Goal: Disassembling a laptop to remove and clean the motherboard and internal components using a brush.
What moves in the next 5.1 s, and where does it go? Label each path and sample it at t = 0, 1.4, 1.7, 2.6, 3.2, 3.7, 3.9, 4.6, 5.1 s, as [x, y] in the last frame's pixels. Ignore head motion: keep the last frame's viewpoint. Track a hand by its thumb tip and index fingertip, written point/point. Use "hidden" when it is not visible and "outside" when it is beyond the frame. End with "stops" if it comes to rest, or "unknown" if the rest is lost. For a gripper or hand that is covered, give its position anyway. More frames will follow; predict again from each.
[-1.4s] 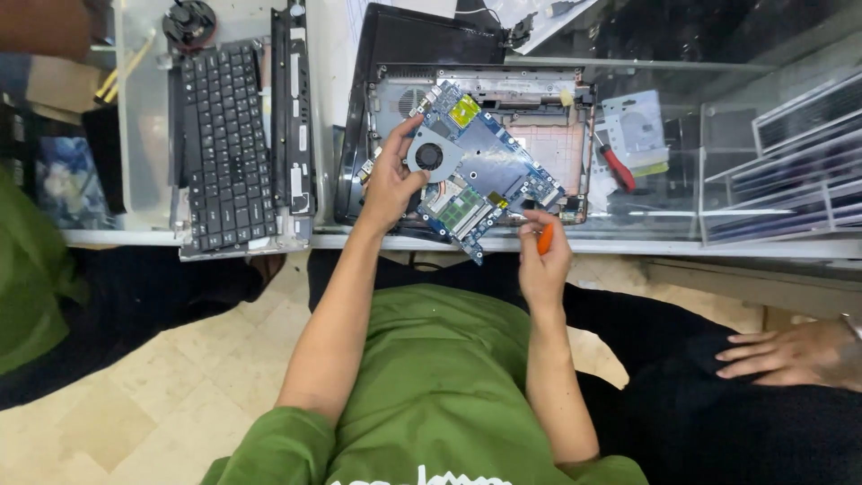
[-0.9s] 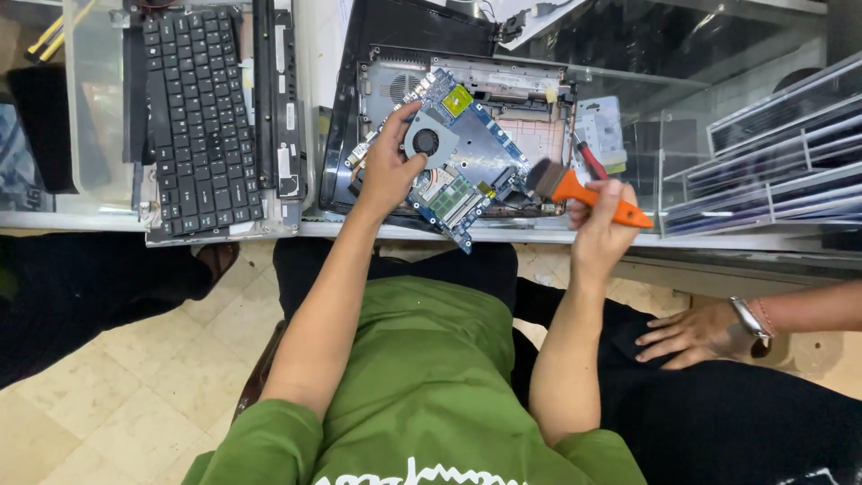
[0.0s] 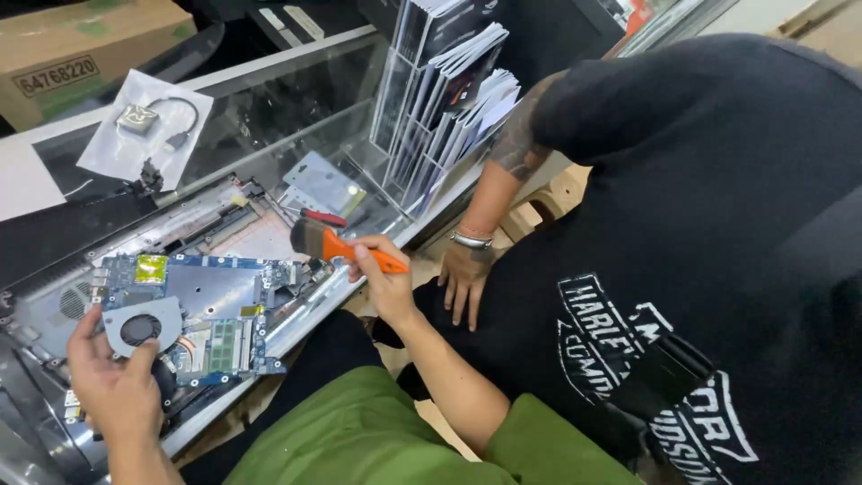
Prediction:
orange-handled brush: [343, 249] [257, 298] [249, 317] [254, 315] [260, 317] [267, 312] stops
laptop cooling fan: [141, 327] [150, 328] [153, 330] [149, 323] [150, 325] [156, 326] [154, 328] [162, 323] [162, 323]
left hand: [152, 342]/[95, 309] [160, 347]/[105, 306] [160, 344]/[111, 306] [155, 340]/[108, 305] [156, 348]/[102, 303] [164, 347]/[112, 305] [183, 347]/[108, 302] [187, 346]/[126, 297] [186, 346]/[129, 296]
right hand: [360, 249]/[348, 245] [273, 309]/[266, 296] [268, 320]/[261, 309] [270, 324]/[264, 312] [277, 326]/[275, 314] [284, 317]/[282, 309] stops

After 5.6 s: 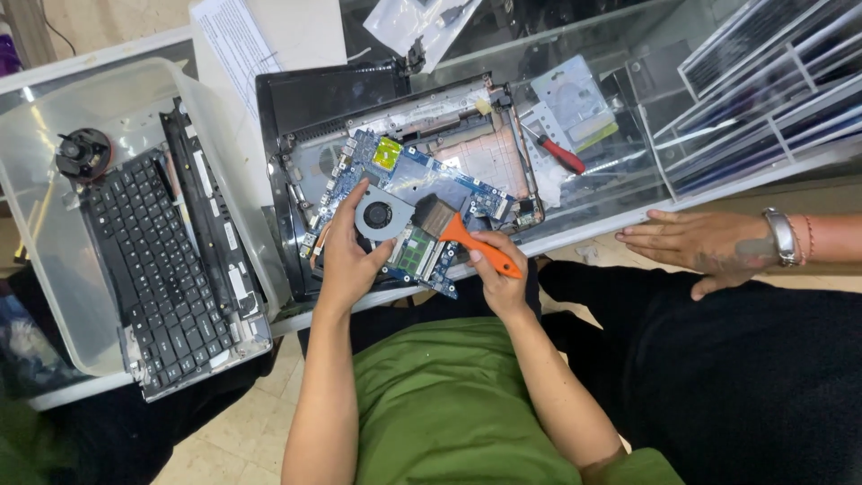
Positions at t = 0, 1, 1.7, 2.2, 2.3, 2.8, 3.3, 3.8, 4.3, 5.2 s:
orange-handled brush: [463, 234] [469, 230] [417, 167] [369, 234] [406, 198] [395, 233] [393, 230] [420, 204] [506, 232] [519, 191]
laptop cooling fan: [380, 216] [345, 187] [329, 179] [340, 175] [332, 174] [343, 176] [349, 170] [362, 178] [381, 199] [380, 198]
left hand: [389, 242]/[363, 181] [318, 224]/[304, 182] [280, 222]/[295, 184] [290, 217]/[302, 180] [279, 218]/[298, 178] [295, 218]/[311, 183] [313, 212]/[320, 177] [342, 212]/[331, 179] [362, 212]/[358, 192] [372, 310]/[371, 301]
right hand: [472, 251]/[472, 239] [483, 244]/[483, 228] [433, 181]/[432, 166] [379, 242]/[378, 233] [407, 209]/[405, 200] [406, 245]/[409, 241] [395, 241]/[399, 233] [435, 233]/[444, 212] [525, 239]/[520, 231] [542, 224]/[530, 198]

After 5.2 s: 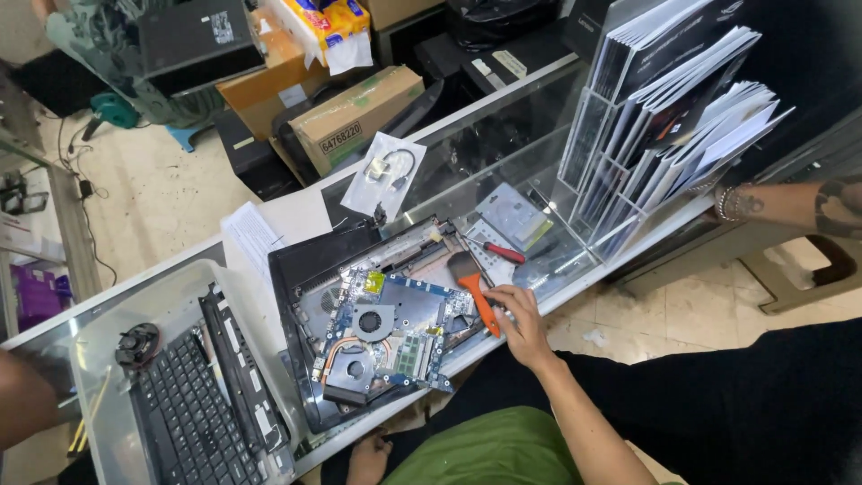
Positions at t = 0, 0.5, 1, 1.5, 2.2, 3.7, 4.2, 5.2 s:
orange-handled brush: [474, 290] [481, 287] [486, 279] [467, 281] [441, 272] [455, 223] [476, 280] [478, 288]
right hand: [498, 309]/[485, 293] [499, 313]/[494, 296] [488, 284]/[492, 276] [457, 284]/[456, 269] [429, 274]/[426, 258] [444, 223]/[444, 217] [467, 280]/[465, 267] [468, 285]/[471, 277]

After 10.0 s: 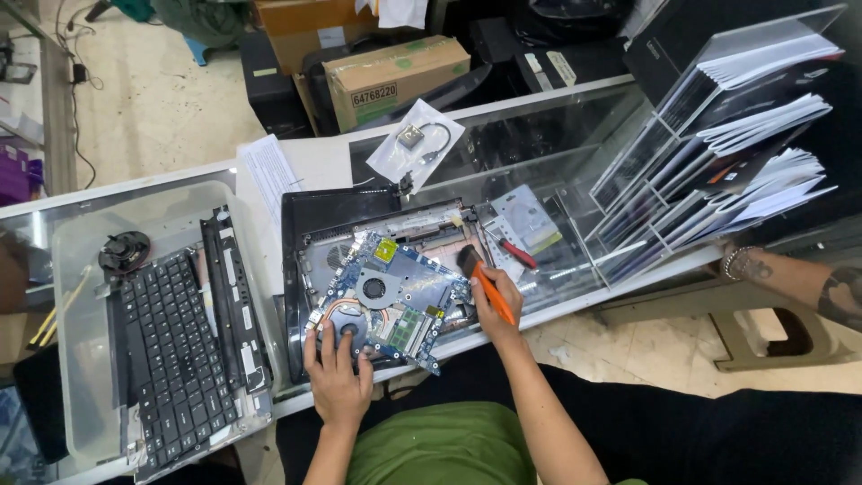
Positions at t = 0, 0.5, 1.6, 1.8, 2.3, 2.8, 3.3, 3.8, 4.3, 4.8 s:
orange-handled brush: [486, 283] [485, 281] [485, 281] [485, 281] [485, 282] [487, 281] [487, 281] [487, 281] [474, 247] [405, 242]
left hand: [360, 352]/[347, 331] [361, 351]/[348, 331] [322, 421]/[316, 409] [299, 427]/[251, 425] [285, 442]/[249, 433] [310, 431]/[293, 419] [332, 435]/[327, 435] [365, 343]/[346, 318] stops
right hand: [476, 281]/[481, 272] [476, 280]/[482, 272] [476, 279]/[483, 271] [475, 279]/[482, 271] [475, 280]/[482, 272] [477, 280]/[484, 270] [478, 279]/[484, 271] [477, 280]/[484, 270] [465, 245]/[460, 235] [392, 243]/[385, 240]

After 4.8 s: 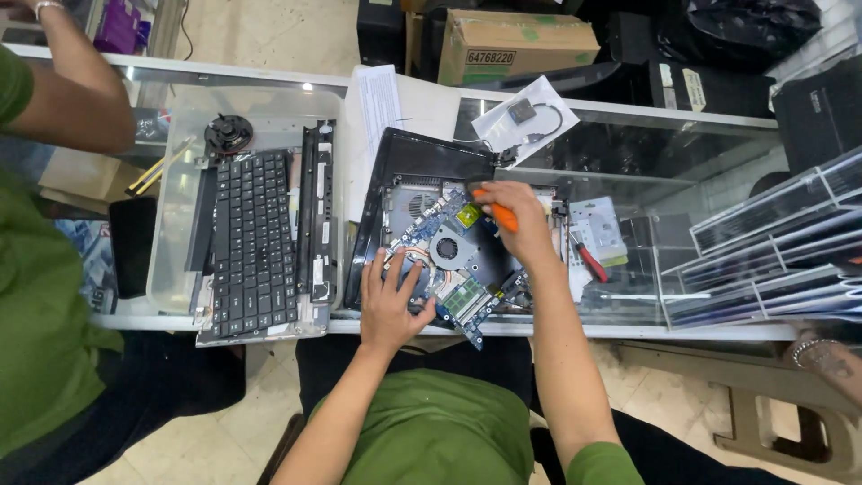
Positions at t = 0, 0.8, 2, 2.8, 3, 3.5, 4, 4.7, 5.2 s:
orange-handled brush: [496, 210] [461, 192] [455, 252] [440, 308] [445, 315] [522, 260] [535, 244] [534, 252] [537, 256]
laptop cooling fan: [447, 249] [447, 249] [444, 258] [411, 287] [416, 291] [421, 297] [422, 293] [415, 292] [409, 293]
left hand: [433, 295]/[422, 264] [427, 295]/[416, 263] [419, 300]/[396, 270] [417, 296]/[394, 263] [418, 300]/[397, 270] [414, 296]/[410, 276] [407, 303]/[407, 276] [420, 302]/[397, 265] [425, 310]/[378, 276]
right hand: [482, 207]/[478, 202] [443, 195]/[439, 192] [432, 283]/[458, 269] [422, 299]/[433, 311] [434, 297]/[439, 314] [505, 281]/[512, 267] [518, 269]/[525, 261] [523, 273]/[524, 269] [528, 277]/[528, 270]

